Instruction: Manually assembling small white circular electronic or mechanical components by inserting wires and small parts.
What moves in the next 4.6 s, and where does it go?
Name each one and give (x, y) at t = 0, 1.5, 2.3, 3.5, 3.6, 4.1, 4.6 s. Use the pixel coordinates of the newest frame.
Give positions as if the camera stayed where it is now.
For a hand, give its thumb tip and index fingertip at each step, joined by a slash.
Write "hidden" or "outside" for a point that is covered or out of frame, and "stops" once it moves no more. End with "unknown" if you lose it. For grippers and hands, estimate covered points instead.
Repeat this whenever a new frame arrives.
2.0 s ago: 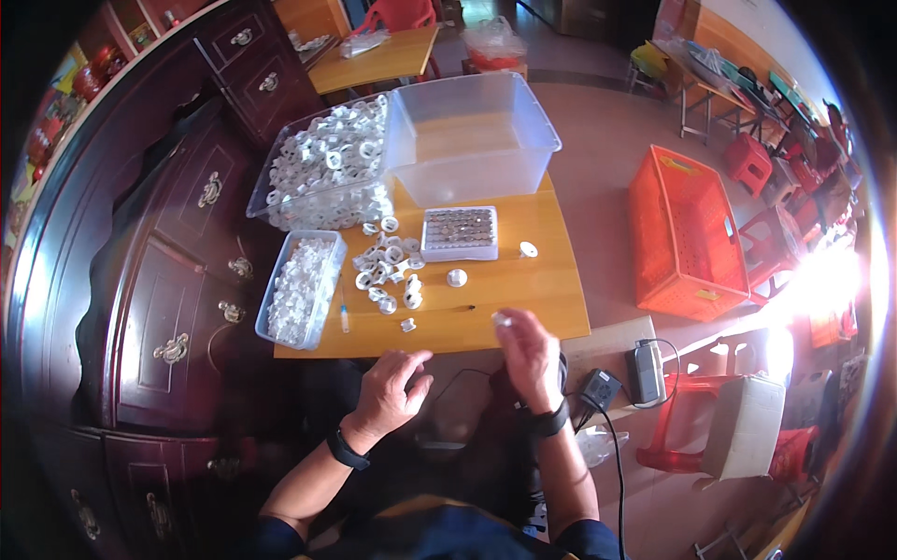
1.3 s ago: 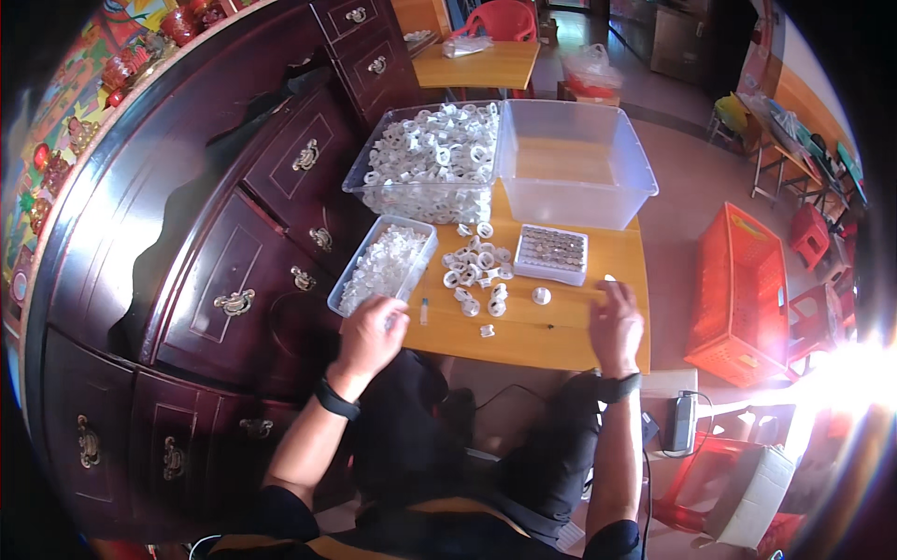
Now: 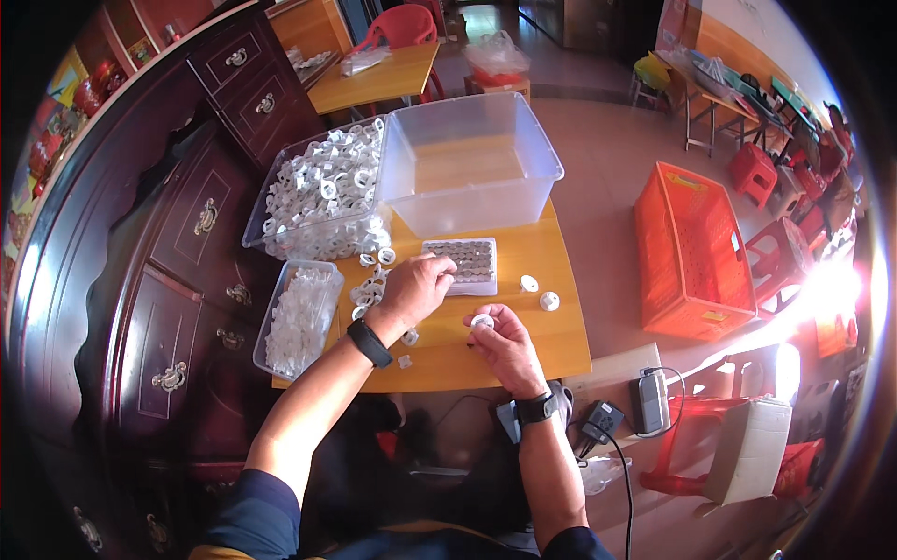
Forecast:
white round plastic housing: (482, 323) (480, 319) (478, 320) (465, 335) (467, 331) stops
left hand: (451, 277)/(452, 273) (452, 317)/(457, 311) (451, 322)/(452, 317) (458, 335)/(456, 326) (450, 323)/(449, 314) (439, 265)/(442, 260) (441, 269)/(445, 267)
right hand: (481, 324)/(478, 310) (494, 321)/(475, 306) (496, 320)/(472, 307) (480, 330)/(459, 323) (482, 327)/(462, 320) stops

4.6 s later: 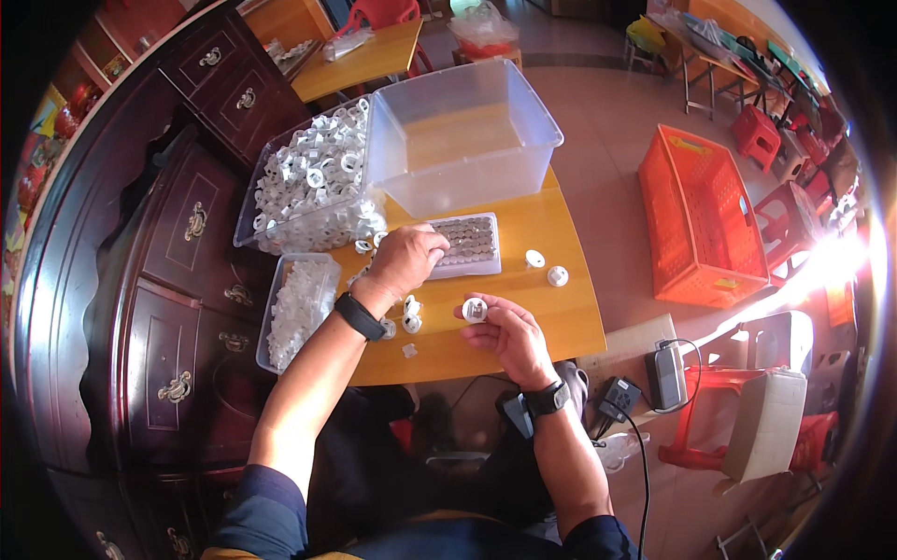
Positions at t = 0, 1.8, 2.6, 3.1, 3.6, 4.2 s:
small white plastic cover: (409, 350) hidden hidden (412, 347) (420, 343) (434, 337)
left hand: (441, 249)/(445, 247) (463, 313)/(461, 311) (449, 311)/(448, 301) (414, 354)/(414, 341) (422, 388)/(423, 372) (430, 335)/(430, 329)

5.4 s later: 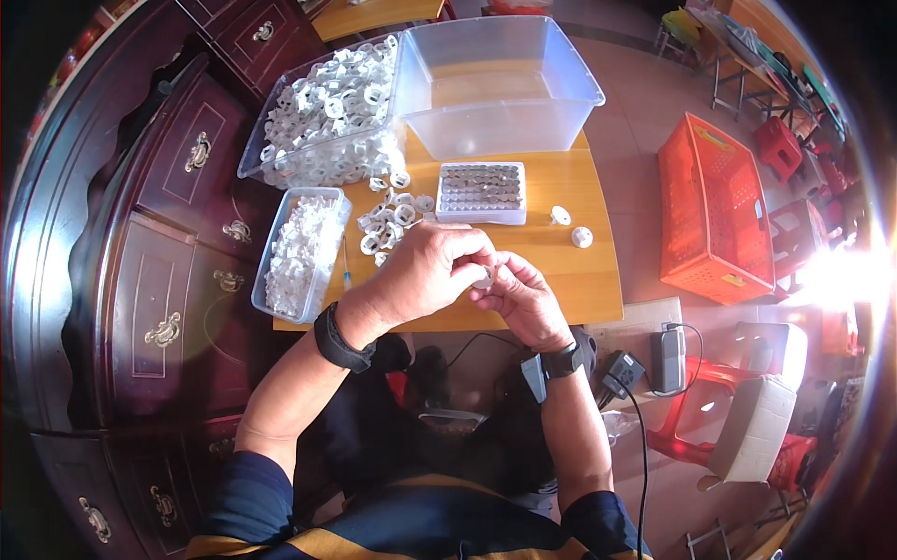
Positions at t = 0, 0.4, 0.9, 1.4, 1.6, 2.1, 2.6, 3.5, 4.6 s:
white round plastic housing: (485, 277) (490, 275) (485, 272) (485, 274) (488, 275) (492, 264) (476, 268) (485, 266) (492, 254)
small white plastic cover: hidden hidden (482, 267) (484, 272) (485, 273) (401, 243) (471, 267) hidden hidden
left hand: (485, 265)/(486, 261) (492, 265)/(491, 255) (484, 265)/(483, 252) (472, 275)/(479, 262) (471, 264)/(479, 256) (391, 256)/(396, 250) (472, 282)/(473, 266) (476, 280)/(473, 278) (448, 283)/(447, 274)
right hand: (502, 270)/(484, 260) (504, 270)/(488, 259) (506, 269)/(490, 253) (500, 275)/(488, 262) (508, 274)/(491, 263) (511, 262)/(488, 248) (495, 270)/(481, 254) (501, 269)/(486, 255) (510, 255)/(490, 242)

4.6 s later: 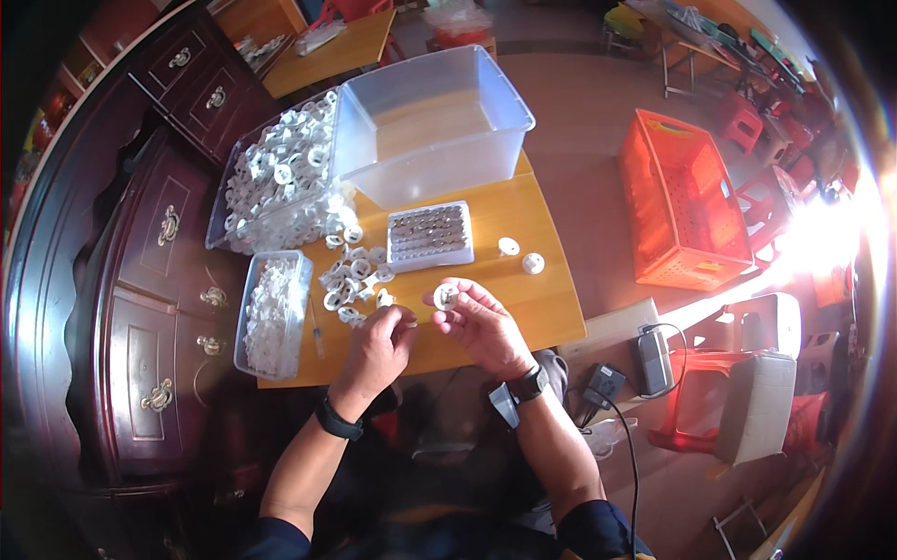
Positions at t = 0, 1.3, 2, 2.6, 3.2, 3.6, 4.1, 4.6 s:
white round plastic housing: (446, 295) (488, 280) (468, 299) (460, 309) (462, 298) (453, 302) (447, 301) (442, 306)
left hand: (411, 328)/(408, 320) (455, 324)/(453, 316) (443, 299)/(441, 302) (448, 309)/(446, 306) (439, 304)/(435, 304) (436, 305)/(433, 304) (437, 305)/(433, 305) (432, 312)/(426, 308)
right hand: (463, 294)/(443, 284) (493, 281)/(484, 260) (464, 298)/(461, 287) (469, 298)/(464, 297) (460, 298)/(456, 284) (453, 304)/(449, 287) (448, 310)/(445, 293) (442, 312)/(432, 292)

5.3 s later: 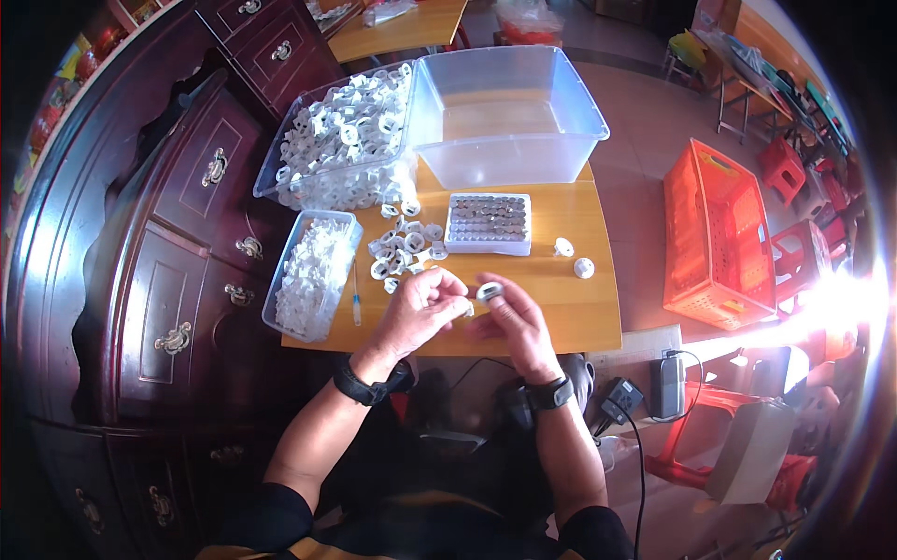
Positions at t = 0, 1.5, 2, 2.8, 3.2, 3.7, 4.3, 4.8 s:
small white plastic cover: (468, 309) (490, 298) hidden hidden (489, 301) (492, 293) stops
left hand: (463, 296)/(457, 294) (485, 294)/(486, 290) (486, 295)/(489, 294) (480, 302)/(488, 287) (480, 302)/(482, 296) (484, 313)/(487, 285) (488, 312)/(493, 282) (488, 305)/(490, 278)
right hand: (492, 300)/(479, 281) (508, 294)/(482, 288) (507, 293)/(482, 288) (503, 292)/(492, 281) (505, 296)/(496, 283) (500, 300)/(505, 272) (500, 301)/(490, 281) (505, 295)/(497, 266)

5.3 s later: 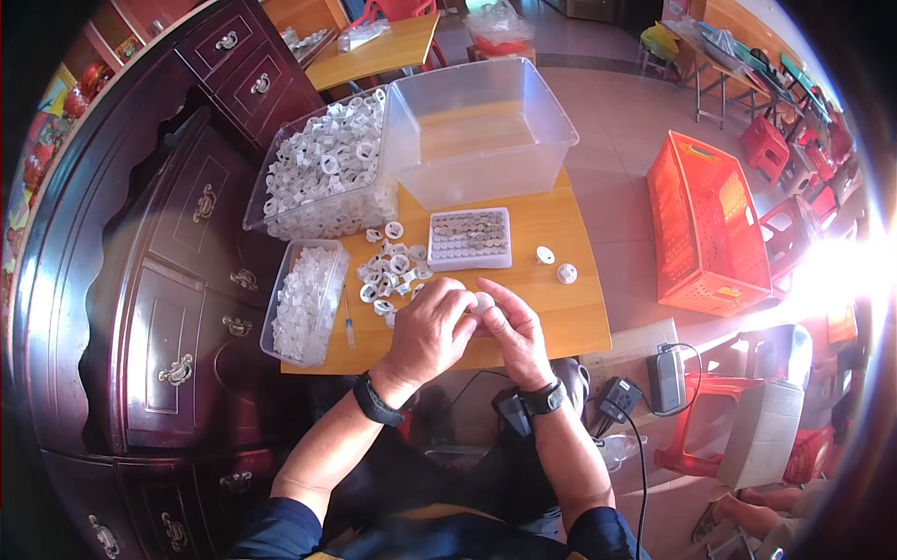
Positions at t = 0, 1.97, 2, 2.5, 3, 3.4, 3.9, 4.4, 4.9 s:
white round plastic housing: (482, 302) (480, 303) (479, 302) (488, 301) (491, 308) (487, 309) (484, 307) (499, 293) (495, 294)
small white plastic cover: (481, 301) (478, 302) (478, 300) hidden hidden hidden hidden (457, 295) (461, 319)
left hand: (471, 319)/(468, 306) (475, 315)/(471, 304) (476, 315)/(471, 304) (482, 315)/(478, 305) (483, 318)/(491, 297) (482, 317)/(483, 300) (479, 319)/(473, 305) (453, 297)/(448, 293) (459, 319)/(461, 311)
right hand: (488, 310)/(481, 280) (484, 310)/(485, 282) (485, 310)/(485, 282) (492, 310)/(491, 285) (496, 304)/(489, 291) (495, 307)/(485, 295) (489, 308)/(482, 299) (514, 295)/(500, 283) (513, 296)/(492, 282)

